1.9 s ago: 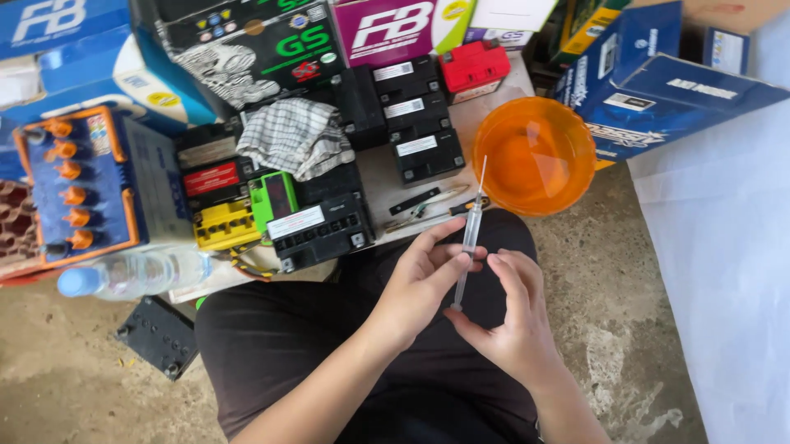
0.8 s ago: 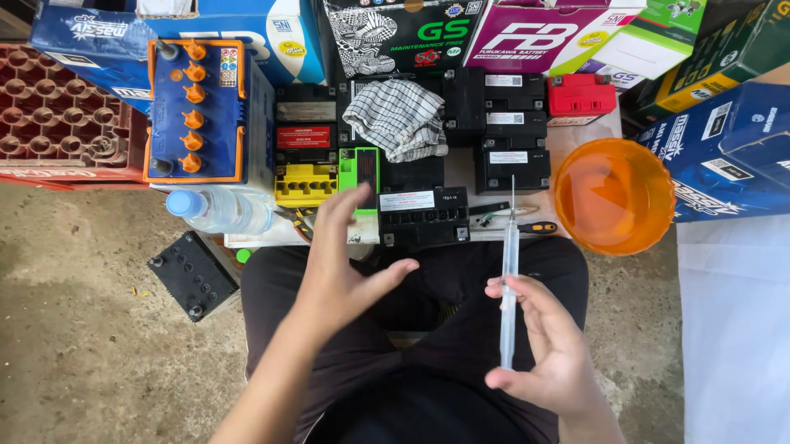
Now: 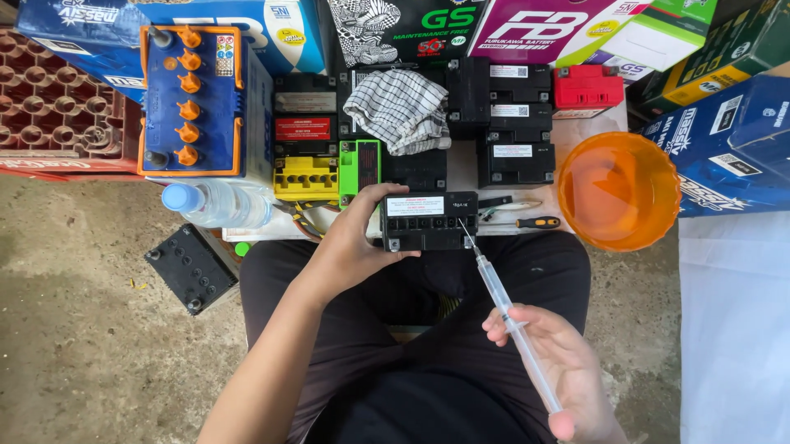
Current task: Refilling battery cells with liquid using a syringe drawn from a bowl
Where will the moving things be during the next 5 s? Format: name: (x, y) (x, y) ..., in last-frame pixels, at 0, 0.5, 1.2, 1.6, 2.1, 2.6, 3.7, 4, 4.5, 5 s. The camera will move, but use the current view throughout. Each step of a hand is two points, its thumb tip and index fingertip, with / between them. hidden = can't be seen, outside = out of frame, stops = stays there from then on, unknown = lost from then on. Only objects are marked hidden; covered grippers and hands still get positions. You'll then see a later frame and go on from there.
clear plastic syringe with needle: (509, 317) (517, 318) (499, 316) (495, 310) (493, 306) (502, 286) (517, 268) (522, 267) (522, 270) (513, 278)
right hand: (565, 429)/(509, 313) (582, 418)/(517, 308) (555, 408)/(496, 308) (551, 402)/(492, 298) (550, 397)/(488, 290) (563, 348)/(497, 268) (603, 309)/(510, 250) (611, 303)/(512, 244) (610, 306)/(515, 252) (592, 322)/(508, 263)

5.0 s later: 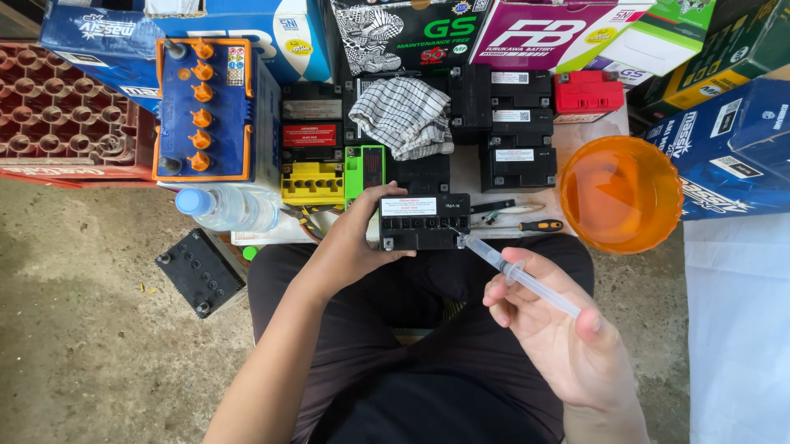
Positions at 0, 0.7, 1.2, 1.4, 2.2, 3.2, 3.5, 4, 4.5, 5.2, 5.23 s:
clear plastic syringe with needle: (511, 270) (501, 281) (500, 282) (499, 282) (508, 279) (507, 265) (502, 265) (498, 265) (543, 207) (493, 133) (493, 133)
left hand: (406, 259)/(401, 193) (408, 259)/(401, 192) (408, 259)/(401, 193) (408, 259)/(401, 194) (407, 255)/(398, 187) (395, 262)/(361, 233) (460, 281)/(492, 273) (476, 256)/(517, 267) (456, 227)/(468, 228) (474, 161)/(494, 152) (473, 161)/(494, 152)
right hand: (588, 311)/(507, 256) (563, 329)/(493, 265) (556, 333)/(492, 267) (555, 334)/(491, 268) (573, 325)/(499, 261) (577, 305)/(502, 248) (563, 307)/(496, 247) (550, 310)/(519, 241) (555, 206)/(551, 188) (515, 98)/(503, 73) (516, 96)/(503, 74)

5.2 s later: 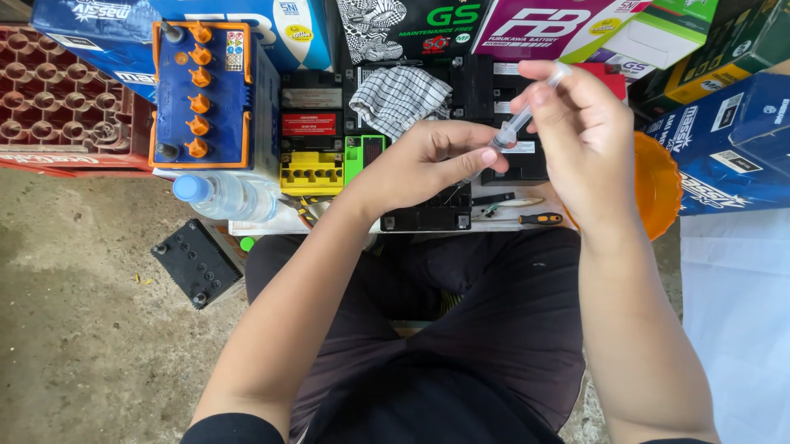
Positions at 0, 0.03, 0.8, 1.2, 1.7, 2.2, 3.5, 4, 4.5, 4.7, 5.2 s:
clear plastic syringe with needle: (510, 130) (509, 129) (500, 130) (499, 129) (497, 127) (499, 127) (515, 288) (467, 284) (475, 300) (494, 295) (501, 282)
left hand: (489, 157)/(508, 149) (488, 157)/(509, 148) (487, 157)/(506, 146) (488, 155)/(507, 144) (487, 153)/(506, 142) (488, 153)/(508, 141) (454, 285)/(486, 269) (455, 260)/(475, 259) (456, 274)/(477, 286) (426, 271)/(424, 254) (430, 247)/(412, 165)
right hand: (534, 95)/(522, 69) (535, 92)/(522, 70) (536, 68)/(513, 63) (538, 59)/(514, 55) (530, 57)/(507, 54) (535, 57)/(512, 52) (503, 290)/(515, 287) (493, 397)/(477, 281) (508, 404)/(473, 295) (536, 390)/(493, 287) (562, 355)/(500, 269)

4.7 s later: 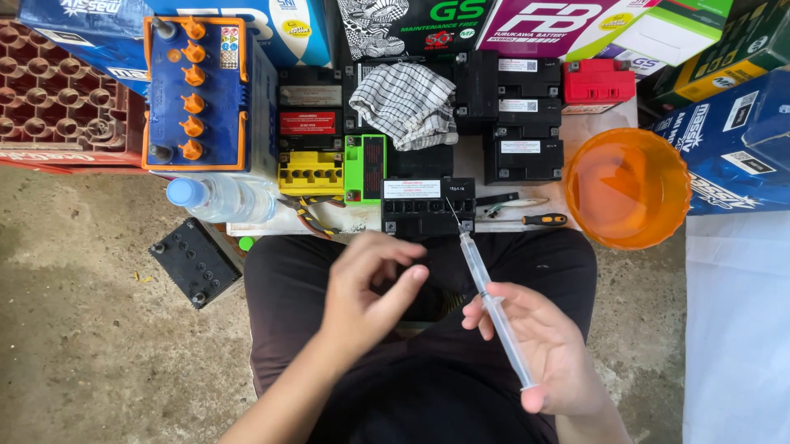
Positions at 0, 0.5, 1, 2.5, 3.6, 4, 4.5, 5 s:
clear plastic syringe with needle: (490, 300) (497, 286) (493, 279) (460, 296) (464, 298) (464, 297) (465, 296) (467, 288)
left hand: (420, 273)/(417, 254) (425, 246)/(406, 162) (424, 250)/(408, 161) (422, 259)/(408, 184) stops
right hand: (532, 401)/(489, 289) (560, 365)/(497, 272) (555, 352)/(491, 261) (485, 377)/(458, 284) (485, 376)/(461, 287) (482, 371)/(462, 284) (484, 367)/(463, 282) (495, 352)/(465, 271)

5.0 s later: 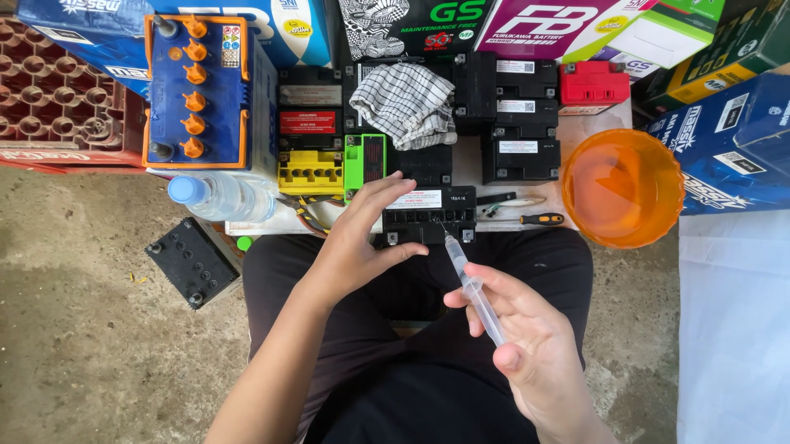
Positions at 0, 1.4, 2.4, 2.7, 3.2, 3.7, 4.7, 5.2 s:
right hand: (500, 348)/(468, 269) (502, 335)/(470, 262) (501, 329)/(473, 261) (499, 328)/(472, 262) (494, 328)/(473, 264) (490, 326)/(472, 265) (481, 324)/(473, 267) (477, 324)/(473, 271)

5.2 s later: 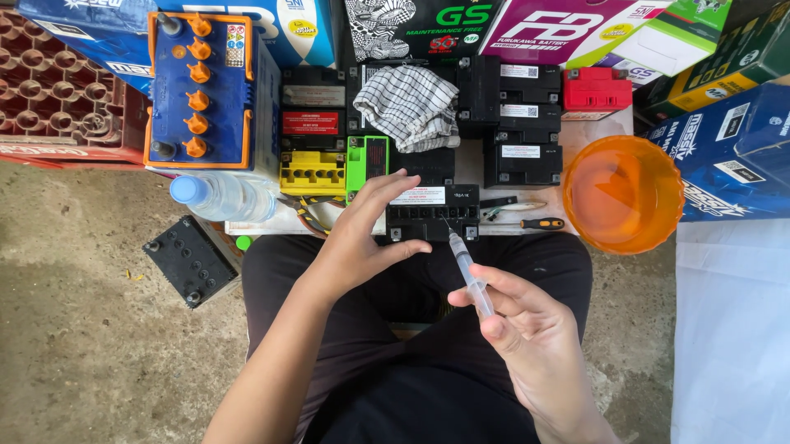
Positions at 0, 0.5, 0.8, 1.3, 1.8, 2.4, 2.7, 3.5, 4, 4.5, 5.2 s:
clear plastic syringe with needle: (470, 276) (470, 276) (469, 276) (469, 277) (469, 274) (468, 271) (467, 270) (504, 258) (528, 158) (480, 128) (479, 134)
left hand: (427, 255)/(417, 180) (427, 254)/(417, 180) (426, 253)/(416, 179) (427, 254)/(416, 179) (427, 254)/(415, 179) (427, 255)/(415, 179) (426, 255)/(415, 179) (429, 268)/(412, 228) (434, 145)/(430, 97) (473, 162)/(489, 127) (473, 161)/(482, 136)
right hand: (480, 325)/(476, 272) (479, 324)/(477, 273) (479, 324)/(477, 277) (479, 322)/(477, 278) (480, 318)/(478, 280) (481, 316)/(478, 281) (480, 315)/(477, 281) (534, 297)/(525, 260) (571, 137)/(552, 125) (498, 104)/(486, 81) (490, 109)/(484, 99)

